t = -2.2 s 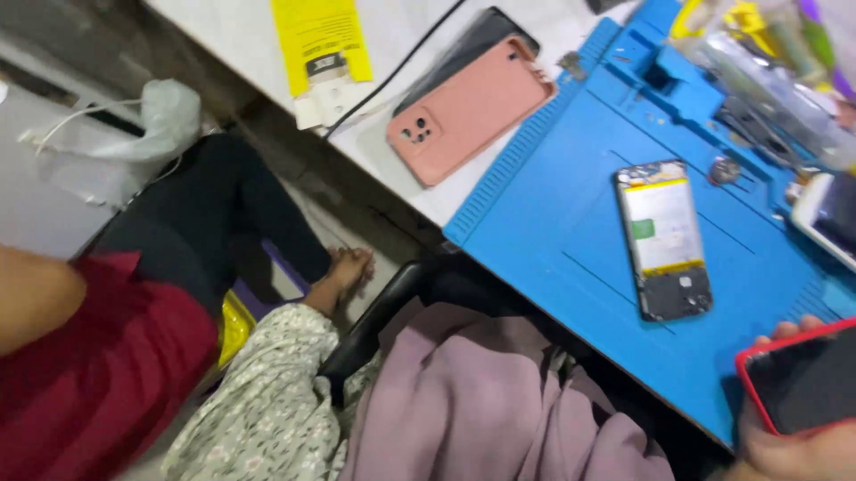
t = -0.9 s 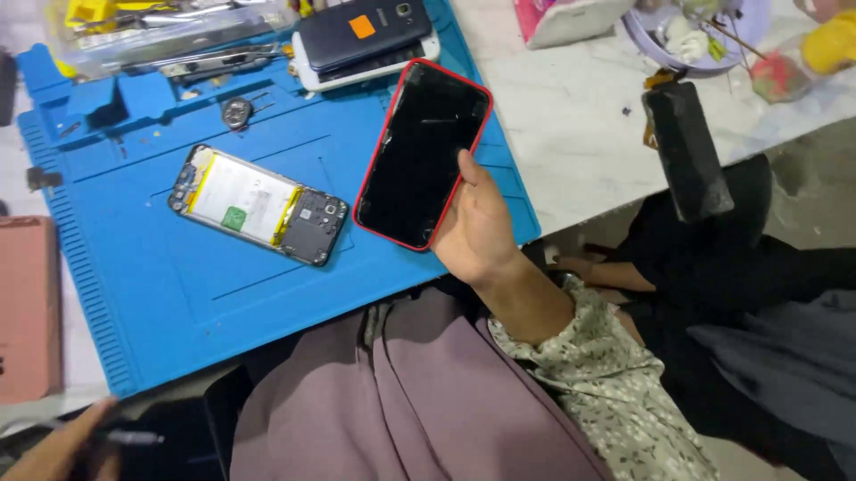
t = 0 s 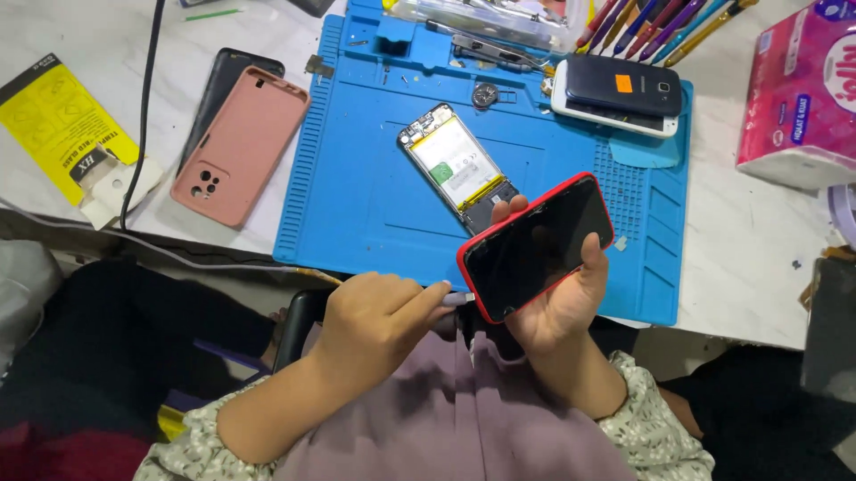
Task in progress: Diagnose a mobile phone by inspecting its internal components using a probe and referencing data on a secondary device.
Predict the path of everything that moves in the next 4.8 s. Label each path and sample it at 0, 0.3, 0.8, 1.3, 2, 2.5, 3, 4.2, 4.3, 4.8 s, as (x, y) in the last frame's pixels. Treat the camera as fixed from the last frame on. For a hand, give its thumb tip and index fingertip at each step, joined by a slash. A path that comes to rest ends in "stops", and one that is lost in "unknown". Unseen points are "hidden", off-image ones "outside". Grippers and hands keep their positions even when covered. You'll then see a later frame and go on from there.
smartphone in red case: (536, 247) (536, 250) (557, 259) (559, 270) (553, 263) (446, 286) (11, 20) (106, 65) (107, 62) (115, 63)
gray charging cable: (201, 265) (198, 270) (215, 268) (219, 273) (160, 257) (160, 257) (160, 257) outside outside outside
opened phone with exposed battery: (461, 171) (461, 171) (461, 171) (461, 171) (461, 171) (461, 171) (461, 171) (490, 213) (505, 215) (514, 215)
left hand: (450, 304)/(440, 291) (440, 292)/(441, 283) (443, 296)/(447, 282) (431, 287)/(443, 279) (477, 319)/(465, 255) (361, 258)/(366, 235) outside (46, 117)/(23, 83) (44, 118)/(21, 82) (10, 103)/(18, 93)
right hand: (594, 237)/(541, 198) (591, 237)/(551, 217) (601, 264)/(572, 219) (578, 289)/(537, 238) (584, 317)/(526, 215) (441, 382)/(498, 265) (493, 302)/(546, 237) (501, 265)/(537, 222) (519, 262)/(550, 230) (530, 265)/(562, 229)

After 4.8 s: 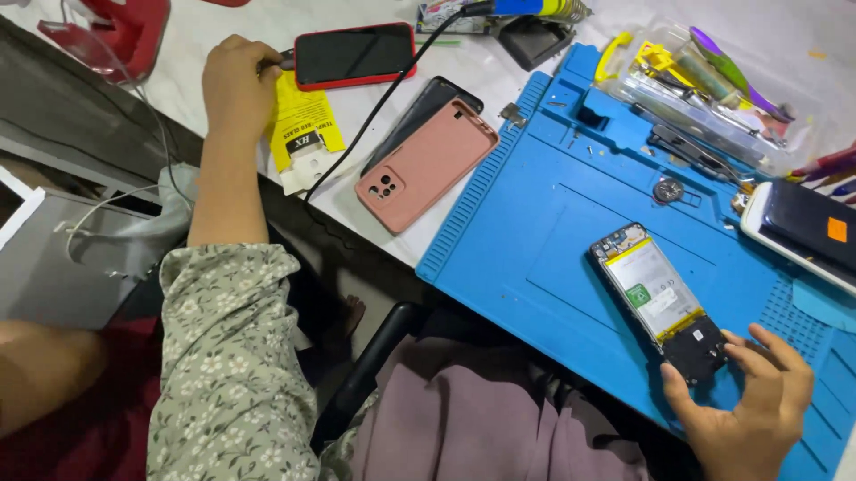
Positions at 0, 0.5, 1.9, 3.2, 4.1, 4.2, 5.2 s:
smartphone in red case: (354, 56) (364, 57) (371, 45) (548, 329) (589, 343) (585, 344) (603, 340)
gray charging cable: (163, 134) (166, 140) (166, 140) (166, 140) (250, 214) (245, 218) (245, 223)
opened phone with exposed battery: (658, 305) (658, 300) (666, 302) (663, 286) stops
left hand: (273, 66)/(280, 60) (300, 75)/(317, 38) (370, 97)/(348, 17) (478, 364)/(449, 301) (475, 287)/(492, 308) (475, 286)/(491, 309) (518, 306)/(507, 302)
right hand: (674, 366)/(732, 346) (667, 369)/(725, 337) (670, 365)/(739, 336) (719, 413)/(656, 329) (696, 372)/(660, 336) (696, 372)/(658, 336) (715, 360)/(676, 331)

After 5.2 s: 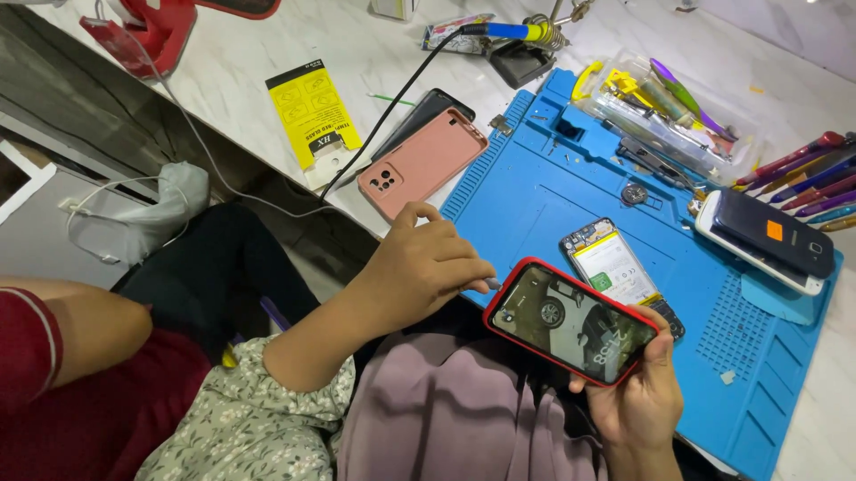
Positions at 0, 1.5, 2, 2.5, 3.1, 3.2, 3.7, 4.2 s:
smartphone in red case: (572, 322) (568, 320) (570, 322) (576, 321) (595, 323) (599, 318) (585, 329) (583, 329)
gray charging cable: (254, 200) (356, 203) (356, 203) (355, 201) (338, 203) (345, 205) stops
left hand: (496, 279)/(487, 276) (546, 331)/(572, 300) (547, 339)/(567, 299) (486, 279)/(497, 269) (472, 241)/(475, 237) (486, 258)/(488, 253) (507, 286)/(509, 287) (508, 287)/(511, 288)
right hand: (667, 336)/(635, 313) (652, 332)/(608, 305) (654, 335)/(607, 302) (681, 340)/(641, 307) (698, 346)/(663, 312) (704, 346)/(670, 311) (692, 344)/(653, 311) (687, 346)/(646, 316)

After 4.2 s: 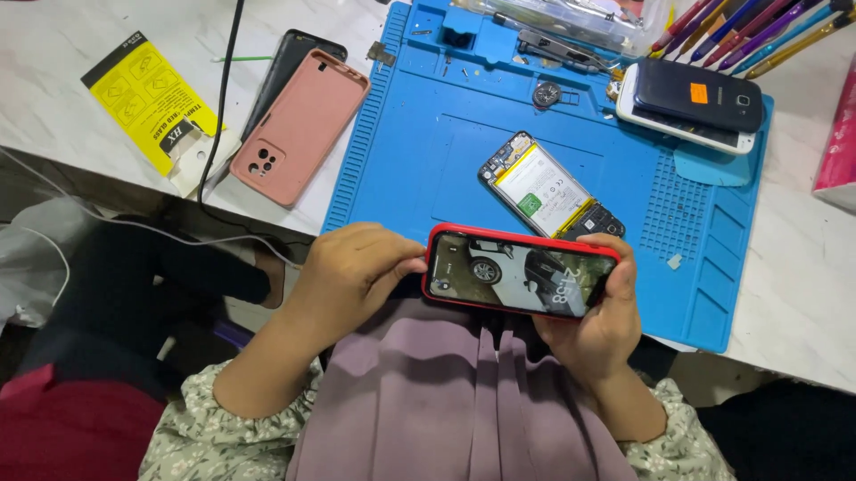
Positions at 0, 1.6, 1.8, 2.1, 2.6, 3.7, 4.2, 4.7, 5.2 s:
smartphone in red case: (522, 273) hidden hidden hidden (517, 272) (515, 279) (509, 272) (504, 266) (489, 259)
gray charging cable: (174, 237) (209, 182) (183, 212) (178, 167) (198, 133) (128, 147) (187, 215) (137, 214) (113, 197)
left hand: (424, 256)/(428, 255) outside outside outside (73, 47)/outside (417, 295)/(413, 228) outside outside outside

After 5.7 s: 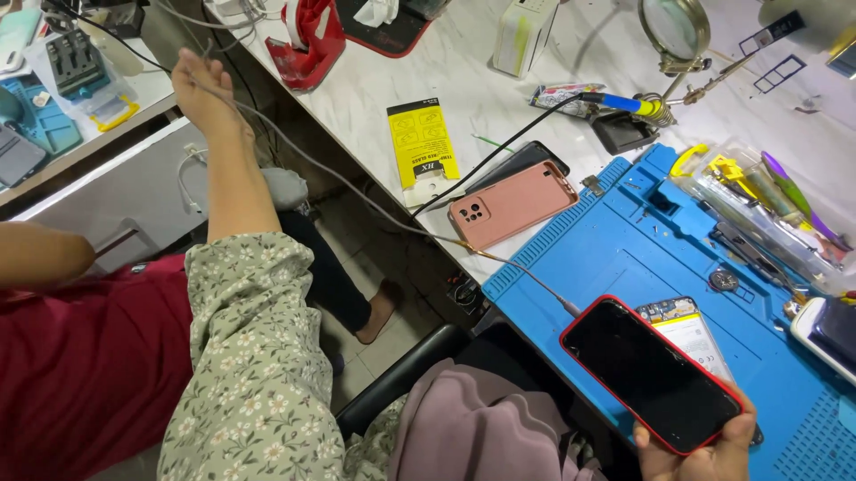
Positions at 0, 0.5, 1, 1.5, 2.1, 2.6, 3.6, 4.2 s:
smartphone in red case: (651, 375) (647, 376) (644, 375) (642, 376) (646, 365) (638, 362) (634, 365) (635, 369)
gray charging cable: (368, 200) (363, 204) (361, 204) (389, 214) (371, 196) stops
left hand: (182, 53)/(197, 55) (237, 55)/(240, 46) (237, 55)/(238, 47) (341, 86)/(343, 52) (584, 381)/(627, 316) (572, 362)/(626, 313) (569, 365)/(619, 316) (570, 369)/(618, 319)
right hand: (752, 417)/(723, 382) (745, 422)/(718, 386) (745, 418)/(714, 382) (745, 419)/(712, 386) (744, 408)/(710, 375) (729, 399)/(696, 365) (721, 403)/(697, 370) (719, 405)/(694, 372)

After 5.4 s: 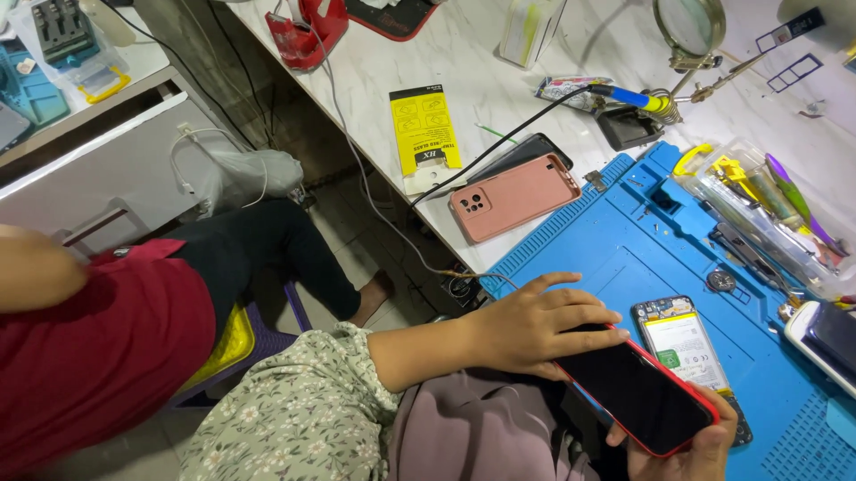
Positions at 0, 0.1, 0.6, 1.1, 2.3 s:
smartphone in red case: (634, 387) (634, 389) (632, 391) (634, 390) (583, 238)
left hand: (572, 383)/(619, 337) (575, 385)/(620, 339) (581, 383)/(617, 340) (582, 383)/(619, 339) (547, 246)/(528, 205)
right hand: (717, 428)/(689, 392) (717, 429)/(690, 394) (715, 433)/(682, 392) (716, 427)/(684, 394) (730, 427)/(713, 386)

